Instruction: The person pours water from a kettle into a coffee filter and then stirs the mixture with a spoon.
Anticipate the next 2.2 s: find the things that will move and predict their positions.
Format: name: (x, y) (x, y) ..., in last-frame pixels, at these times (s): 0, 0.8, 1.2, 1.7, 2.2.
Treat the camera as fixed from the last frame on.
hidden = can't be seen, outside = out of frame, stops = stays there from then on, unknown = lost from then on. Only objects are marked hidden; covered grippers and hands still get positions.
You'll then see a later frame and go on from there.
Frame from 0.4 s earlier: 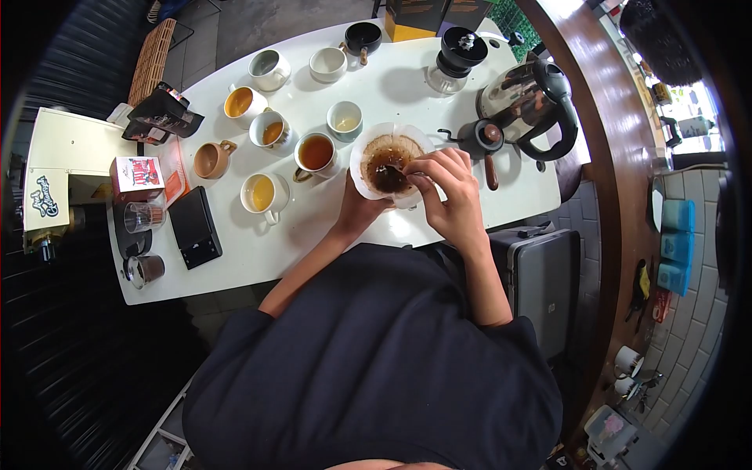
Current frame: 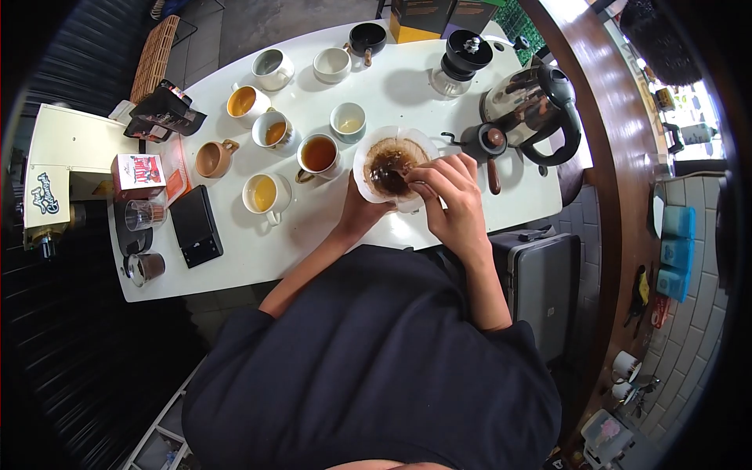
small metal spoon: (401, 174) (407, 171) (411, 175) (408, 177) (414, 180)

